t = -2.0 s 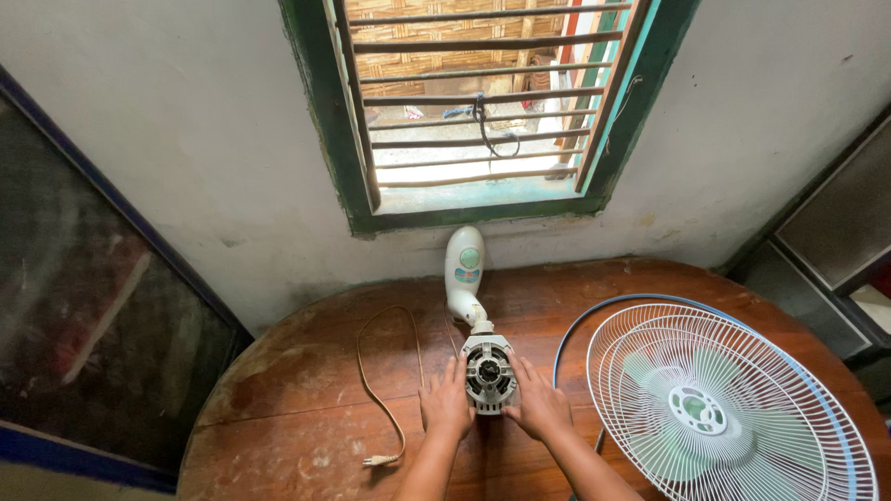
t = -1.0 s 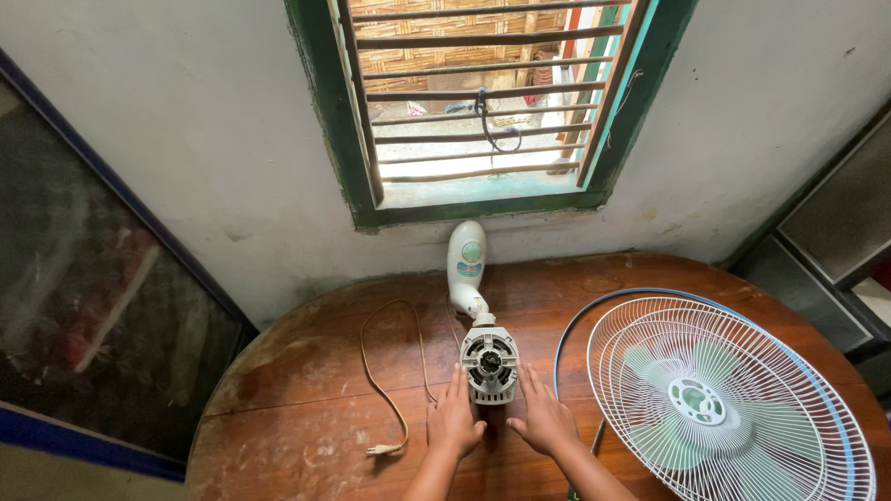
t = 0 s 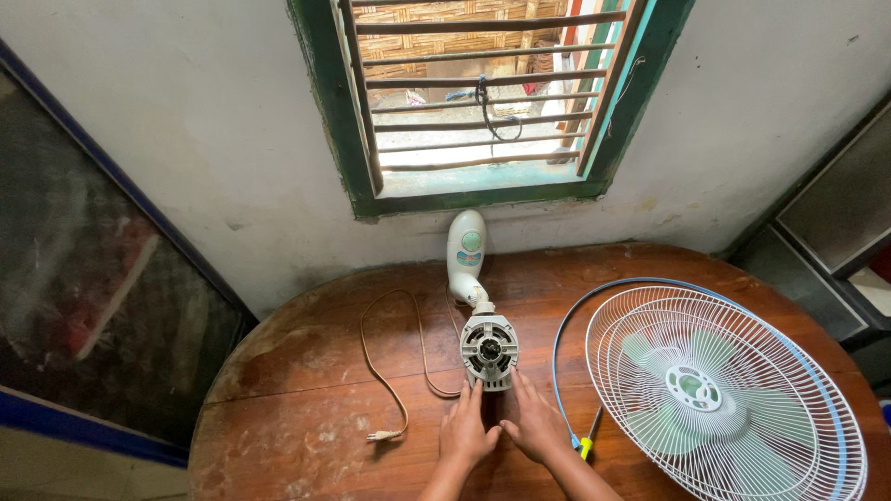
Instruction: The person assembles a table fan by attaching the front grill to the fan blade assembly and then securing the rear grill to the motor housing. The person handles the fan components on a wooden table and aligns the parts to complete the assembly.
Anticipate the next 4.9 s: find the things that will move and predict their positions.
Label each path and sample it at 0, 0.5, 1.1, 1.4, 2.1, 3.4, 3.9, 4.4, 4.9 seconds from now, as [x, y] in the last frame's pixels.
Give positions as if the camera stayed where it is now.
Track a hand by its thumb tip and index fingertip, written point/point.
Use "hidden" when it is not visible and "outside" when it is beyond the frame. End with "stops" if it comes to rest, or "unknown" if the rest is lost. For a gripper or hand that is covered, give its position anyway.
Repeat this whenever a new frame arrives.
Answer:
left hand: [498, 431]/[475, 379] [498, 438]/[475, 384] [497, 445]/[482, 385] [493, 419]/[471, 379] [491, 398]/[460, 362] [476, 390]/[456, 338] [472, 389]/[457, 339] [472, 381]/[467, 324] [469, 354]/[470, 315]
right hand: [504, 426]/[517, 365] [506, 431]/[515, 371] [504, 444]/[499, 383] [501, 426]/[506, 373] [506, 419]/[520, 365] [508, 392]/[520, 337] [511, 390]/[520, 337] [513, 374]/[511, 323] [517, 365]/[508, 315]

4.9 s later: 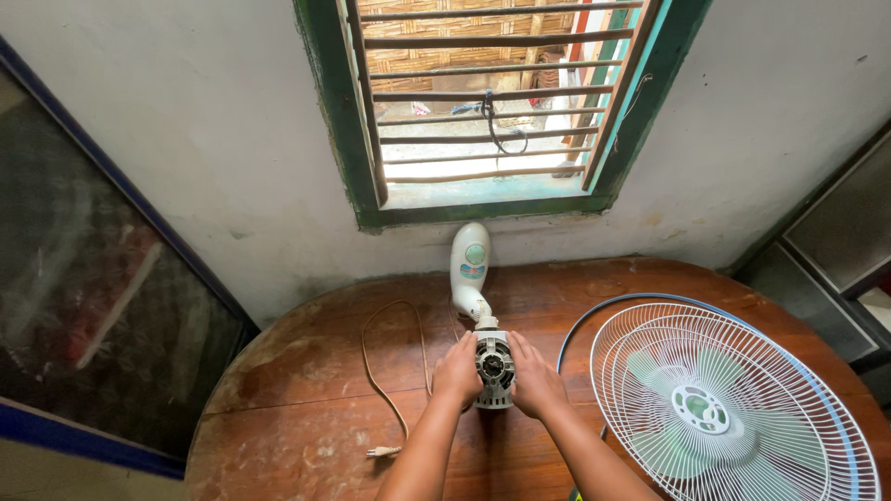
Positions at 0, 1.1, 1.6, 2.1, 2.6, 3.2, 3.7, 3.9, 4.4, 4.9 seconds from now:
left hand: [470, 372]/[472, 331] [496, 398]/[482, 335] [485, 396]/[480, 340] [479, 401]/[477, 348] [485, 403]/[472, 360] [479, 416]/[468, 361] [471, 420]/[462, 363] [472, 423]/[461, 364] [482, 450]/[482, 387] [485, 454]/[485, 390]
right hand: [519, 384]/[511, 332] [502, 391]/[493, 338] [510, 394]/[498, 343] [515, 397]/[501, 346] [512, 403]/[512, 360] [516, 413]/[515, 364] [524, 414]/[520, 364] [523, 416]/[520, 365] [519, 431]/[504, 381] [516, 442]/[498, 392]

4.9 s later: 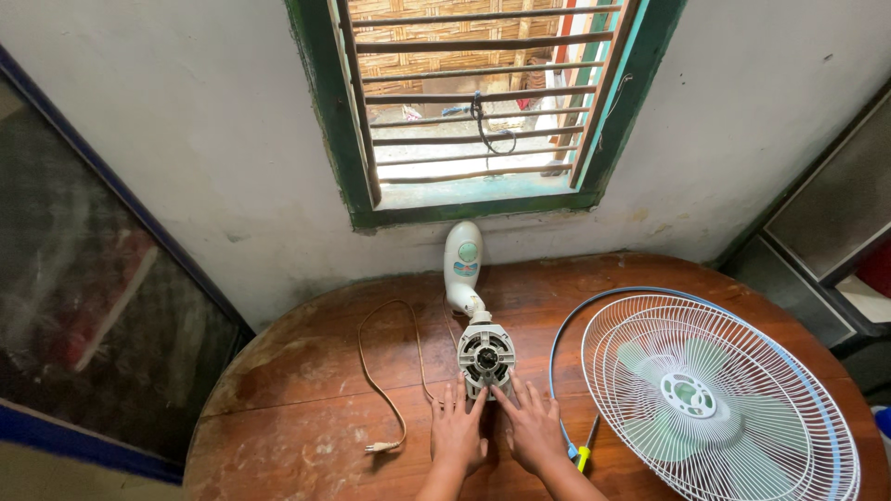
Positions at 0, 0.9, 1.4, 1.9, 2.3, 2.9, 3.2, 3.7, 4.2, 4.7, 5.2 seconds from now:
left hand: [483, 444]/[481, 382] [469, 388]/[464, 382] [467, 386]/[458, 383] [465, 377]/[456, 356] [465, 377]/[455, 356] [460, 367]/[456, 350] [458, 365]/[457, 349] [460, 356]/[456, 343] [457, 363]/[455, 342] [459, 364]/[454, 347] [461, 352]/[455, 340]
right hand: [513, 431]/[493, 384] [505, 384]/[508, 375] [505, 386]/[505, 375] [507, 373]/[507, 351] [507, 374]/[506, 353] [509, 357]/[504, 346] [509, 355]/[506, 344] [506, 352]/[503, 340] [507, 353]/[505, 339] [508, 358]/[512, 346] [513, 352]/[524, 340]

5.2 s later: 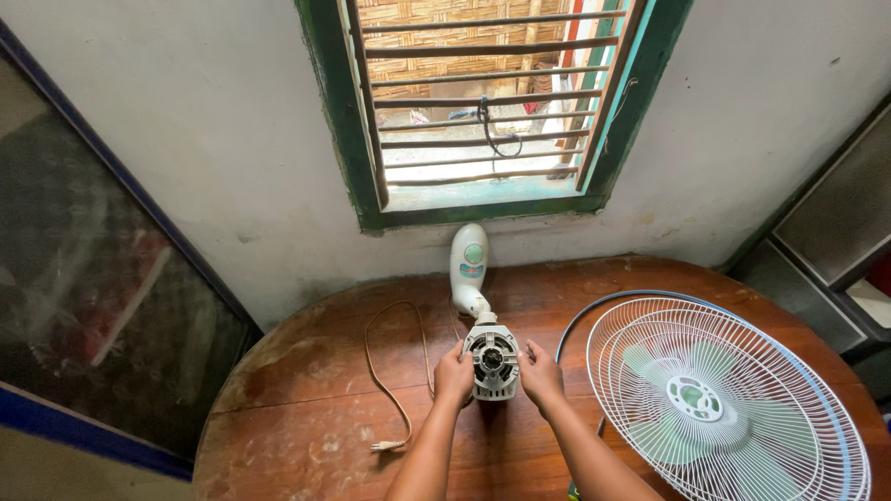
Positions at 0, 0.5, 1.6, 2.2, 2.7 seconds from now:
left hand: [468, 352]/[462, 341] [467, 327]/[467, 322] [464, 322]/[471, 319] [476, 323]/[485, 321] [501, 324]/[504, 324]
right hand: [520, 353]/[531, 342] [520, 332]/[531, 323] [526, 328]/[537, 319] [535, 334]/[547, 324] [558, 339]/[569, 331]

